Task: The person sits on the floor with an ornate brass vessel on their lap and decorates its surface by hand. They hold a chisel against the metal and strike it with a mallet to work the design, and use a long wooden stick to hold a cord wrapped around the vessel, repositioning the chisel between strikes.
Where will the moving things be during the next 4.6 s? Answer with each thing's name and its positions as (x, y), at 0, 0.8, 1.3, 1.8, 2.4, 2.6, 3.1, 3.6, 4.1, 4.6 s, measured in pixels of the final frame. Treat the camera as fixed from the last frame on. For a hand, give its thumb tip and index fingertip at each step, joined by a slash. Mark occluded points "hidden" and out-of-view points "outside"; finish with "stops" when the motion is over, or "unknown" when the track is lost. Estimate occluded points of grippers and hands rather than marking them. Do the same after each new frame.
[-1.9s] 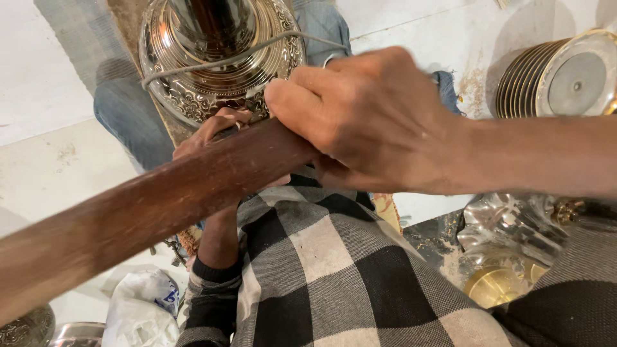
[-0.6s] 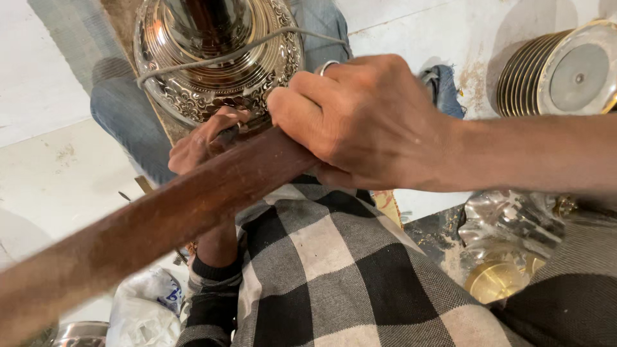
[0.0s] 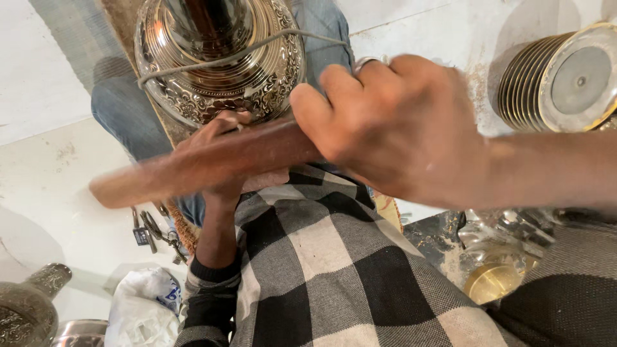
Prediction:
long wooden mallet stick: (251, 154) (252, 138) (221, 132) (191, 131) (172, 156) (147, 166) (200, 120) (138, 163) (141, 164) (369, 66)
left hand: (256, 136)/(243, 115) (193, 142)/(211, 134) (247, 142)/(240, 128) (232, 127)/(221, 126) (237, 126)/(222, 116) (235, 129)/(222, 115) (227, 122)/(214, 110) (228, 137)/(217, 115) (237, 128)/(228, 120) (172, 96)/(167, 65)
right hand: (309, 123)/(337, 116) (290, 99)/(330, 91) (260, 114)/(323, 103) (295, 106)/(301, 73) (273, 96)/(320, 93) (264, 105)/(297, 89) (276, 88)/(293, 81) (244, 113)/(262, 86) (283, 97)/(300, 86) (304, 137)/(321, 126)

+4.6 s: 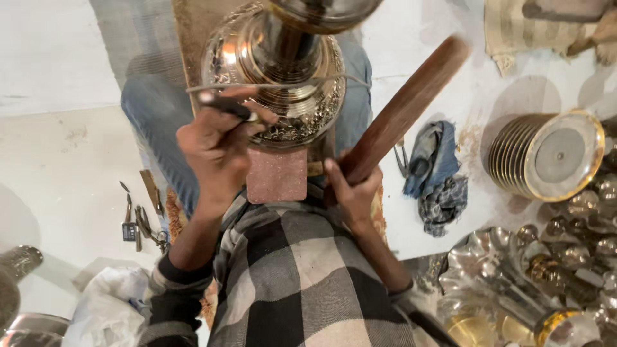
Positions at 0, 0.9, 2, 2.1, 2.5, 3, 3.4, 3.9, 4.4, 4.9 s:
long wooden mallet stick: (395, 118) (297, 111) (251, 111) (239, 108) (215, 119) (231, 119) (238, 119) (234, 121) (262, 125) (280, 124)
small dark chisel: (231, 107) (259, 131) hidden hidden hidden hidden hidden hidden hidden hidden
left hand: (239, 112)/(248, 88) (261, 143)/(255, 119) (238, 137)/(249, 122) (239, 134)/(249, 122) (239, 137)/(251, 129) (237, 133)/(253, 122) (246, 132)/(254, 131) (252, 130)/(258, 131) (262, 142)/(256, 136) (263, 139)/(261, 123)
right hand: (329, 164)/(343, 158) (353, 158)/(358, 137) (348, 159)/(329, 123) (344, 155)/(330, 121) (345, 137)/(346, 128) (341, 143)/(342, 129) (348, 147)/(346, 132) (355, 139)/(353, 128) (369, 149)/(366, 133) (365, 149)/(367, 134)

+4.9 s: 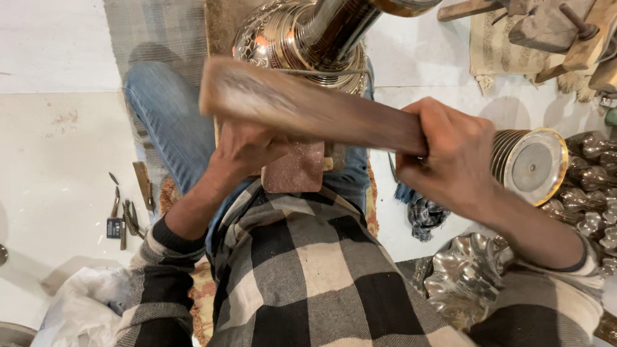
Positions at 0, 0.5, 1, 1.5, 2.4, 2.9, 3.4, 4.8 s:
long wooden mallet stick: (318, 110) (403, 58) (337, 59) (377, 39) (367, 69) (308, 76) (307, 79) (385, 78)
small dark chisel: hidden (322, 97) (320, 98) (318, 100) (323, 104) hidden hidden (333, 106)
left hand: (293, 127)/(295, 109) (295, 98)/(317, 88) (286, 107)/(308, 93) (281, 113)/(309, 89) (296, 104)/(322, 86) (288, 106)/(314, 93) (283, 118)/(309, 97) (289, 115)/(313, 100)
right hand: (401, 138)/(408, 122) (400, 131)/(416, 119) (417, 124)/(423, 99) (410, 123)/(419, 93) (375, 138)/(387, 117) (417, 108)/(428, 87) (416, 124)/(426, 96) (413, 131)/(418, 111)

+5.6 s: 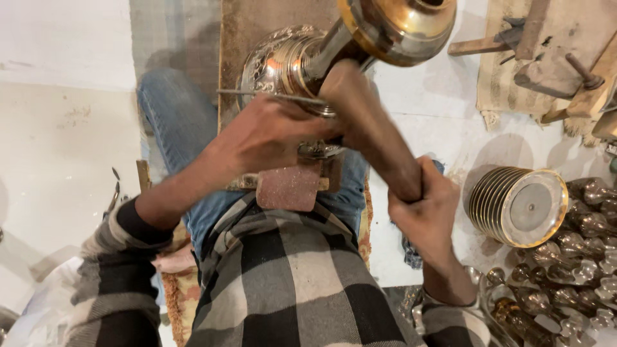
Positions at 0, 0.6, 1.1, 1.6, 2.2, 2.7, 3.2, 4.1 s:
long wooden mallet stick: (376, 133) (419, 140) (494, 109) (408, 160) (395, 173) (382, 176) (433, 204) (414, 191)
small dark chisel: (338, 135) (348, 135) (344, 131) (319, 114) (317, 159) (312, 154) (318, 156) (318, 157)
left hand: (312, 136)/(344, 126) (301, 128)/(351, 118) (301, 132)/(336, 120) (302, 131)/(319, 102) (300, 140)/(326, 146) (292, 126)/(325, 141) (300, 149)/(325, 145) (298, 150)/(327, 147)
right hand: (394, 182)/(402, 176) (402, 168)/(407, 168) (402, 165)/(409, 156) (356, 184)/(361, 182) (372, 181)/(379, 177) (389, 185)/(402, 188) (390, 180)/(404, 181) (407, 179)/(413, 182)

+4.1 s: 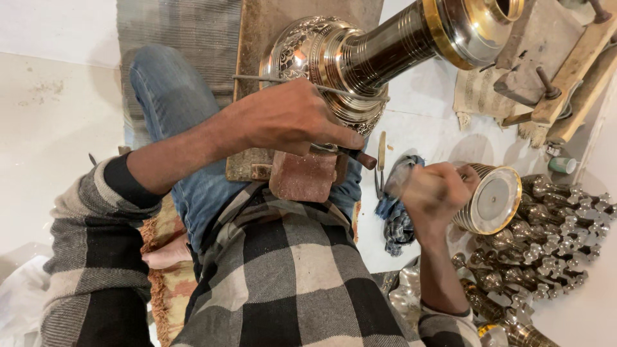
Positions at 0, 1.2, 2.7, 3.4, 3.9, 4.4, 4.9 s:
long wooden mallet stick: (424, 185) (415, 172) (461, 190) (417, 171) (452, 199) (413, 173) (427, 190)
small dark chisel: (352, 153) (358, 145) (359, 143) (359, 145) (361, 146) (362, 146) (366, 149)
left hand: (331, 146)/(363, 144) (328, 115)/(370, 130) (322, 112)/(370, 131) (330, 118)/(370, 134) (332, 118)/(372, 135) (334, 125)/(370, 136) (331, 114)/(374, 135)
right hand: (417, 174)/(425, 177) (413, 171)/(424, 173) (399, 176)/(410, 176) (407, 177)/(418, 176) (403, 178)/(415, 175) (403, 177)/(414, 177) (401, 174)/(413, 171)

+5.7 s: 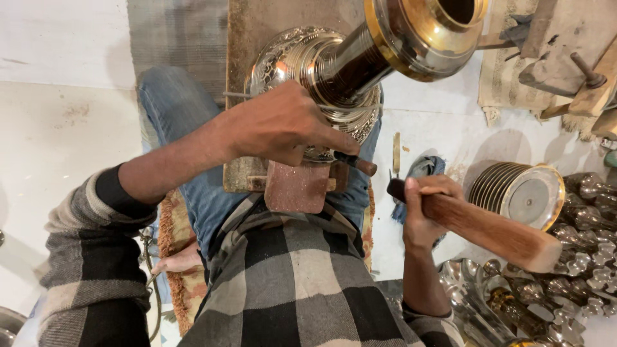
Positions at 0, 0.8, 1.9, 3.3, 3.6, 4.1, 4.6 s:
long wooden mallet stick: (474, 225) (396, 177) (428, 211) (398, 196) (407, 209) (428, 215) (434, 224)
small dark chisel: (351, 160) (358, 137) (353, 164) (355, 165) (357, 165) (365, 159) (362, 163)
left hand: (317, 146)/(359, 148) (320, 135)/(363, 124) (323, 139)/(359, 153) (322, 140)/(366, 154) (325, 133)/(366, 153) (326, 128)/(377, 149) (329, 142)/(370, 151)
right hand: (403, 187)/(411, 186) (359, 188)/(365, 191) (384, 184)/(390, 190) (380, 186)/(389, 190) stops

